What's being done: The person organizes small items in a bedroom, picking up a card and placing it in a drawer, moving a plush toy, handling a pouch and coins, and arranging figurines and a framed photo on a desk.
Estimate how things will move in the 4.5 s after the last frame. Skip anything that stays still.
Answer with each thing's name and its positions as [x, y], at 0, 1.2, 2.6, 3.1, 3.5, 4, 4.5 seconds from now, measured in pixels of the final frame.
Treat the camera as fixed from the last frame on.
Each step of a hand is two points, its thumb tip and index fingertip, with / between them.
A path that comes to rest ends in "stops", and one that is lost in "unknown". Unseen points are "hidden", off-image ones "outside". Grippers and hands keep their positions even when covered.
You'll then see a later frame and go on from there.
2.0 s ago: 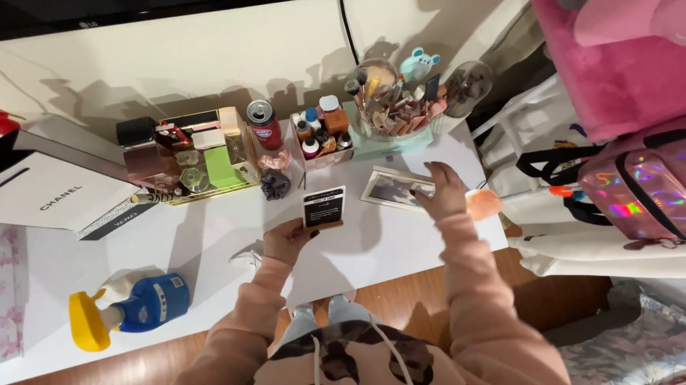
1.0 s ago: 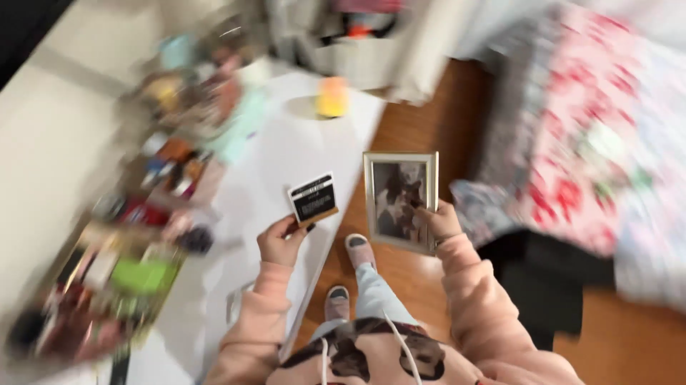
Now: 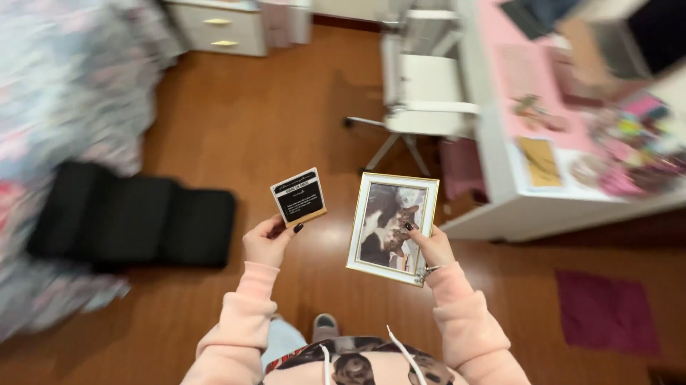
small black card sign with wooden base: [299, 198] [531, 53] [587, 79] [598, 125] [598, 130] [592, 134] [619, 106]
white framed photo: [392, 228] [552, 147] [541, 142] stops
small brown and teal figurine: [525, 107] [525, 107] [525, 107] [525, 107] [530, 98] [541, 93] [568, 72]
left hand: [298, 224]/[283, 213] [506, 74]/[504, 64] [555, 89]/[564, 84] [564, 82]/[569, 78] [555, 86]/[559, 83] [549, 87]/[554, 84] [565, 80]/[570, 76]
right hand: [400, 226]/[407, 228] [560, 156]/[561, 159] [573, 95]/[576, 97] [567, 139]/[575, 141] [570, 142]/[573, 144] [563, 141]/[571, 147] [568, 115]/[587, 112]

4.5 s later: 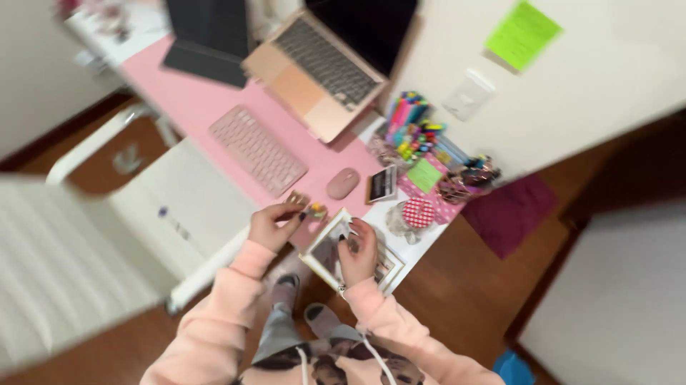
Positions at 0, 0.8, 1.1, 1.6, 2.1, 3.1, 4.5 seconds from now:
left hand: [302, 215]/[303, 204] outside outside outside outside outside outside
right hand: [342, 238]/[358, 219] outside outside outside outside outside outside

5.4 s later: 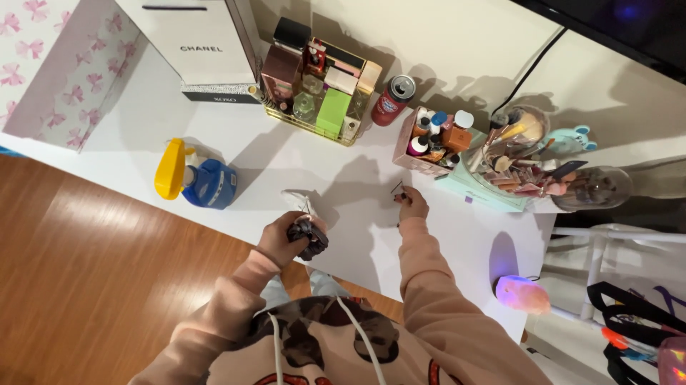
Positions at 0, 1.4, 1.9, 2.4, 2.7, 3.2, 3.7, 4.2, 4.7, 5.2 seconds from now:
gray and pink satin scrunchies: [309, 236] [59, 361] outside outside outside outside outside outside outside outside
thin dark hair pin: [398, 188] outside outside outside outside outside hidden hidden hidden hidden
left hand: [307, 239]/[306, 214] [47, 374]/[21, 354] outside outside outside outside outside outside outside outside
right hand: [407, 199]/[403, 191] [59, 344]/[55, 344] outside outside outside outside outside outside outside outside

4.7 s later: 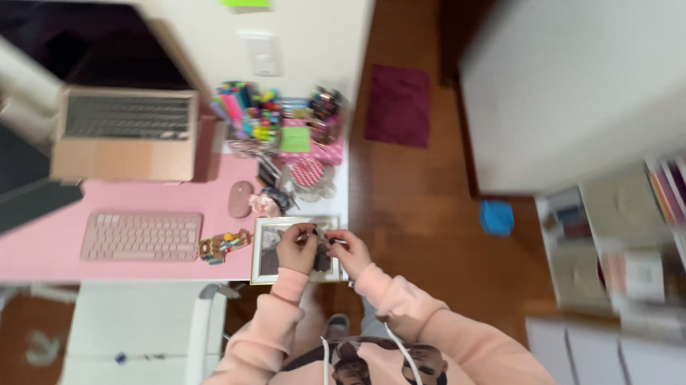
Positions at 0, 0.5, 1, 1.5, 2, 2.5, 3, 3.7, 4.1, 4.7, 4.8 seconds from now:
left hand: [314, 235]/[314, 228] [448, 344]/[455, 338] outside outside outside outside outside outside outside outside outside
right hand: [334, 244]/[329, 234] [469, 355]/[468, 343] outside outside outside outside outside outside outside outside outside

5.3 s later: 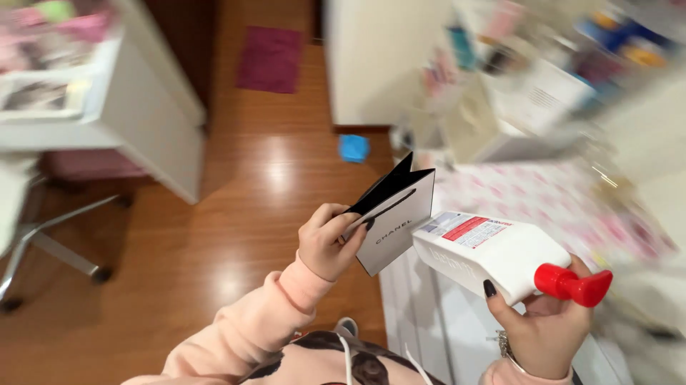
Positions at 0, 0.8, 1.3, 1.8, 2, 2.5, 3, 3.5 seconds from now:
white Chanel paper bag: [392, 219] outside outside outside outside outside outside outside
white lotion bottle with red pump: [488, 255] outside outside outside outside outside outside outside
left hand: [360, 223]/[359, 219] outside outside outside outside outside outside outside
right hand: [492, 295]/[560, 255] [24, 166]/[25, 111] outside outside outside outside outside outside

